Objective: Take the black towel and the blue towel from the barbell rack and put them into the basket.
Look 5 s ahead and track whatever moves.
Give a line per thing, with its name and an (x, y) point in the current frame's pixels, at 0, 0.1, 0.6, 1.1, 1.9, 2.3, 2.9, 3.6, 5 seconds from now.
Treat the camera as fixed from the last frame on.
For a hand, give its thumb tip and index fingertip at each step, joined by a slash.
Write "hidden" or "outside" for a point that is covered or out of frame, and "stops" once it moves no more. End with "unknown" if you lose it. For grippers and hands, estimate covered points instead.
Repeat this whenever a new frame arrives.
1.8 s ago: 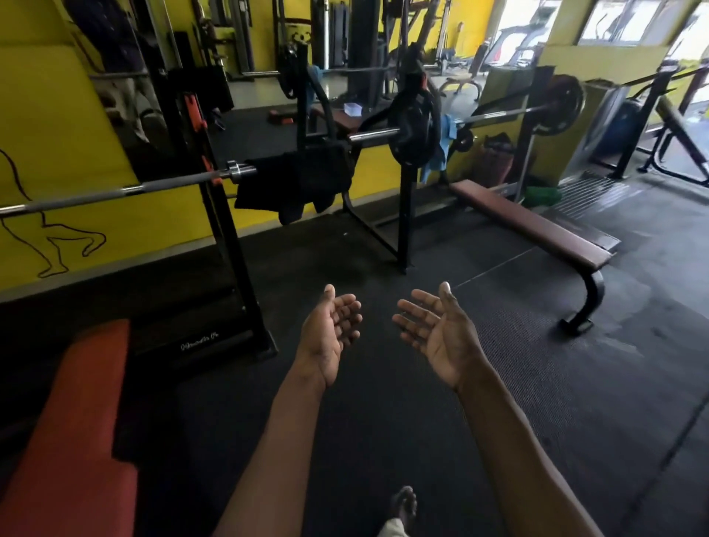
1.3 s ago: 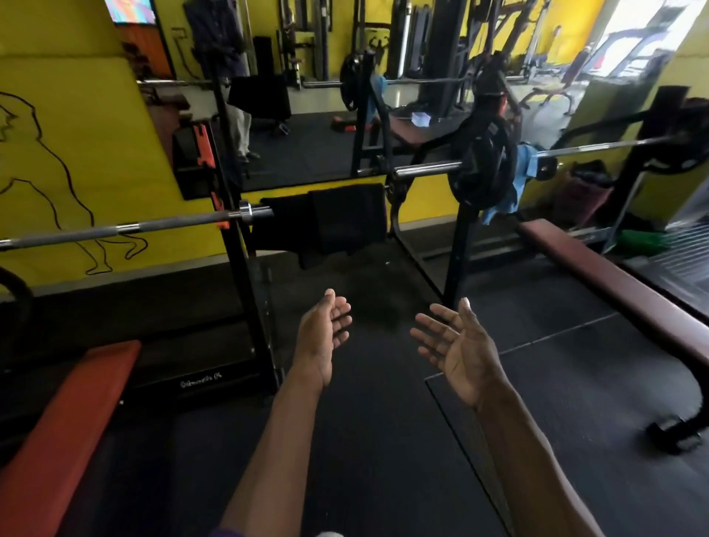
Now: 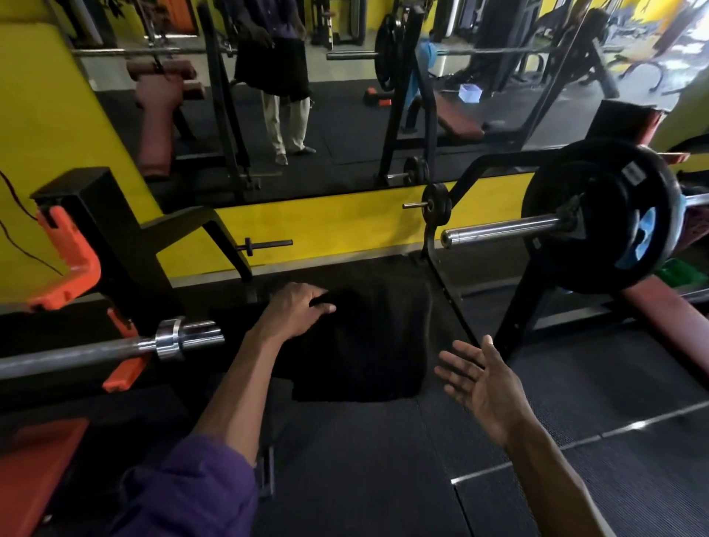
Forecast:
black towel: (354, 338) (361, 333) (464, 323) (531, 334) (543, 326) (528, 352) outside hidden hidden
blue towel: (640, 235) (640, 235) (640, 235) (640, 235) (639, 220) (661, 252) (561, 473) outside hidden
left hand: (334, 304)/(327, 291) (346, 295)/(338, 286) (467, 290)/(457, 275) (545, 297)/(532, 296) (553, 295)/(542, 304) (532, 330)/(522, 338) outside unknown
right hand: (485, 338)/(452, 345) (492, 334)/(458, 340) (636, 303)/(593, 305) outside/(706, 252) (648, 219)/(649, 219) (679, 272)/(669, 280) (591, 406)/(595, 422) outside unknown

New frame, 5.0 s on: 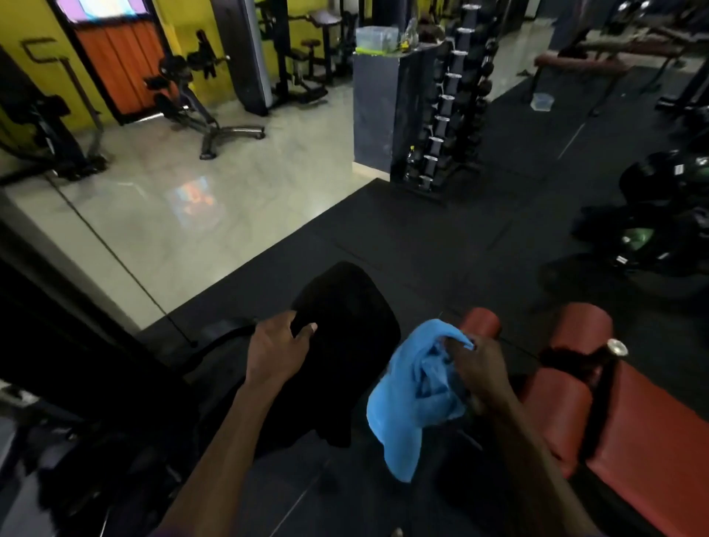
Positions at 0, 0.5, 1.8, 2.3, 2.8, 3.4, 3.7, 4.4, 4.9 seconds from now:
black towel: (330, 354) (354, 239) (483, 112) (525, 91) (557, 81) (583, 65) (598, 52) (618, 40) (648, 31)
blue towel: (415, 390) (420, 243) (519, 121) (551, 97) (581, 84) (600, 72) (616, 63) (642, 49) (661, 41)
left hand: (314, 315)/(301, 325) (342, 213)/(355, 203) (481, 93)/(489, 95) (520, 79)/(528, 77) (553, 68)/(557, 70) (581, 56)/(585, 56) (593, 46)/(597, 45) (615, 36)/(619, 36) (643, 26)/(646, 26)
right hand: (447, 335)/(442, 341) (439, 222)/(436, 213) (545, 101)/(530, 107) (561, 92)/(563, 81) (596, 75)/(592, 73) (618, 62)/(614, 59) (636, 56)/(634, 50) (659, 41)/(658, 37) (679, 34)/(679, 28)

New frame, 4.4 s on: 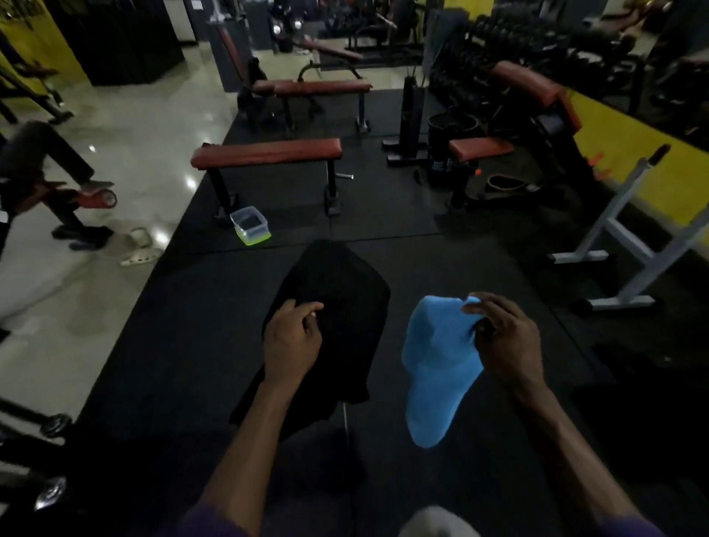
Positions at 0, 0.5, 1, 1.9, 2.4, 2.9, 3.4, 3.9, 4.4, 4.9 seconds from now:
black towel: (330, 327) (380, 174) (386, 130) (394, 76) (399, 66) (411, 61) (425, 59) (438, 57) (450, 60) (452, 78)
blue towel: (441, 360) (421, 271) (429, 221) (427, 154) (443, 134) (455, 116) (468, 107) (472, 118) (461, 142) (461, 142)
left hand: (309, 311)/(322, 302) (356, 175)/(364, 170) (369, 131)/(375, 127) (380, 79)/(385, 77) (390, 65)/(393, 64) (402, 63)/(405, 62) (420, 60)/(423, 58) (434, 57)/(438, 56) (447, 60)/(451, 59) (448, 74)/(450, 75)
right hand: (483, 322)/(468, 303) (459, 189)/(448, 173) (444, 136)/(437, 123) (443, 79)/(439, 71) (448, 62)/(446, 57) (459, 49)/(460, 44) (469, 40)/(470, 34) (467, 53)/(468, 50) (466, 74)/(466, 74) (464, 76)/(464, 77)

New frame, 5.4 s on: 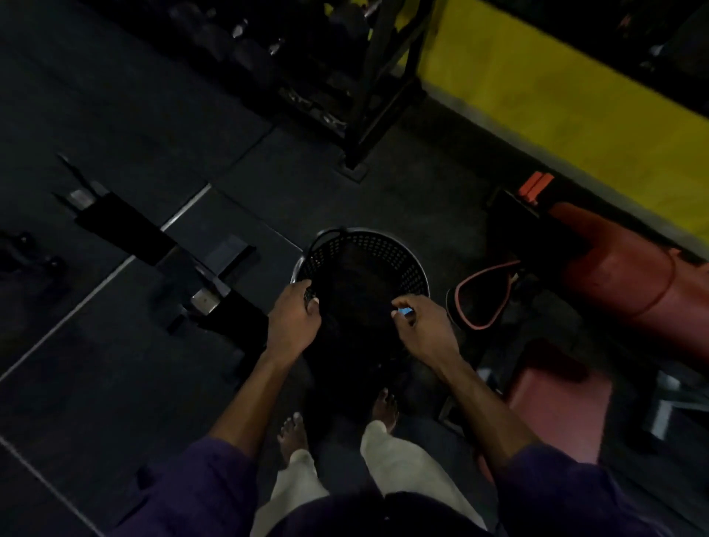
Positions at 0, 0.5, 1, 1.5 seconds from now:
left hand: (313, 302)/(308, 285) (307, 341)/(307, 326) (307, 351)/(305, 336) (319, 339)/(319, 326)
right hand: (394, 315)/(391, 307) (332, 374)/(326, 324) (338, 342)/(333, 332) (345, 331)/(343, 323)

